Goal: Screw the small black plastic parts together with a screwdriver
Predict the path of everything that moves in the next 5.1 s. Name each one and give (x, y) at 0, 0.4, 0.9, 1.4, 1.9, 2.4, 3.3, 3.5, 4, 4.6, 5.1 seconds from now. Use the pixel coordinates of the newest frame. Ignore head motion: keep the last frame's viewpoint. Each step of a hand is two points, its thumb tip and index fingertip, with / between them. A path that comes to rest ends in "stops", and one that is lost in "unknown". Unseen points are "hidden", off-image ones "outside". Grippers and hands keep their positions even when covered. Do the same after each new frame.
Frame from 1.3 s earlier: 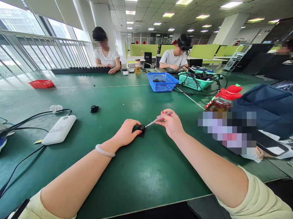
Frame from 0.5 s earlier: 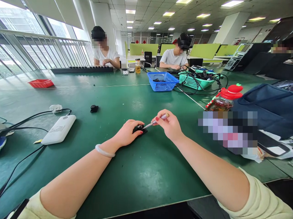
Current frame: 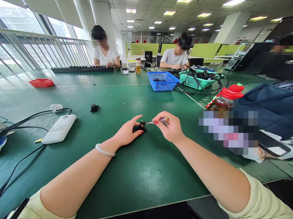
small clear-handled screwdriver: (157, 121) (159, 119) (156, 120) (157, 118) (156, 120) (152, 122) (155, 121) (160, 120) (163, 118) (160, 120) (158, 122)
black plastic part with flat base: (140, 128) (140, 130) (139, 129) (140, 130) (141, 131) (142, 129) (141, 130) (142, 132) (142, 130) (106, 120) (87, 116)
left hand: (142, 131)/(142, 116) (143, 135)/(143, 117) (141, 133)/(143, 117) (140, 135)/(145, 118) (141, 134)/(145, 118) (141, 132)/(146, 116) (145, 132)/(147, 122) (147, 136)/(150, 125) (144, 132)/(148, 129) (108, 121)/(112, 118) (91, 116)/(92, 112)
right hand: (154, 120)/(156, 122) (157, 114)/(160, 115) (151, 118)/(157, 118) (155, 115)/(157, 112) (150, 118)/(155, 119) (150, 123)/(148, 116) (153, 119)/(155, 118) (159, 117)/(162, 116) (163, 114)/(165, 113) (159, 115)/(160, 114) (157, 117)/(158, 115)

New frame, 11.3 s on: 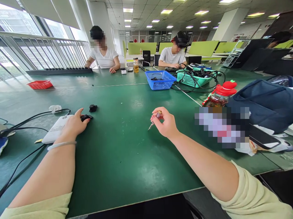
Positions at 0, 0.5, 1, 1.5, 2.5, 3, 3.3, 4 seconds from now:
small clear-handled screwdriver: (155, 120) (156, 118) (148, 122) (144, 128) (149, 118) (148, 119) (148, 120) (148, 122)
black plastic part with flat base: (86, 118) (134, 124) (136, 127) stops
left hand: (88, 118)/(81, 109) (133, 126)/(136, 113) (136, 129)/(140, 116) (136, 130)/(140, 117) (135, 129)/(139, 115) stops
right hand: (152, 117)/(153, 115) (155, 113)/(156, 111) (147, 122)/(146, 120) (141, 131)/(140, 131) (147, 116)/(149, 117) (146, 117)/(148, 118) (145, 119)/(147, 120) (145, 121)/(146, 121)

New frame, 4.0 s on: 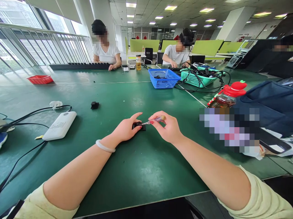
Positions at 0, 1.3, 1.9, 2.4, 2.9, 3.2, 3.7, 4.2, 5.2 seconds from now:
small clear-handled screwdriver: (154, 121) (153, 121) (152, 122) (152, 123) (141, 134) (155, 119) (153, 121) (153, 129) (154, 127)
right hand: (151, 120)/(151, 121) (151, 120)/(151, 121) (151, 121)/(151, 122) (150, 123)/(149, 124) (145, 136)/(138, 139) (154, 118)/(153, 118) (152, 120)/(151, 122) (148, 129)/(150, 131) (150, 126)/(151, 129)

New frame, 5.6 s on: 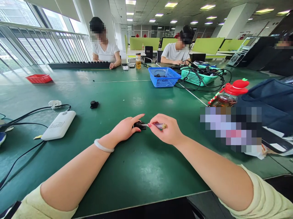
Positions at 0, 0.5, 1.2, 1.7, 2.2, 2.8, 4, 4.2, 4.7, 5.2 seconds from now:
small clear-handled screwdriver: (155, 125) (155, 124) (156, 118) (160, 118) (159, 118) (157, 120) (157, 121) (157, 121) (154, 123) (150, 128)
left hand: (140, 128)/(143, 115) (141, 129)/(142, 115) (140, 125)/(139, 122) (140, 125)/(138, 123) (140, 126)/(137, 123) (140, 125)/(137, 123) (136, 123)/(139, 121) (137, 123)/(139, 121) (139, 124)/(136, 122) (138, 124)/(139, 120)
right hand: (150, 124)/(151, 128) (151, 122)/(152, 126) (153, 114)/(154, 119) (158, 112)/(157, 119) (157, 112)/(157, 119) (155, 115)/(155, 122) (153, 118)/(154, 124) (153, 119)/(154, 124) (150, 123)/(150, 124) (146, 131)/(145, 133)

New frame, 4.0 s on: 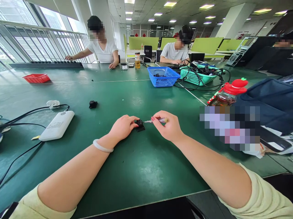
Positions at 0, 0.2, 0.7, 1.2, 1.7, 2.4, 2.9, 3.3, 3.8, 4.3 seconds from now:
small clear-handled screwdriver: (157, 121) (157, 121) (154, 122) (150, 128) (154, 123) (143, 141) (156, 118) (154, 120) (150, 130) (155, 117)
right hand: (153, 118)/(154, 123) (153, 118)/(154, 124) (150, 123)/(149, 124) (146, 131)/(145, 132) (149, 124)/(148, 128) (139, 147)/(142, 146) (152, 115)/(150, 121) (149, 116)/(147, 121) (145, 130)/(143, 134) (151, 115)/(155, 116)

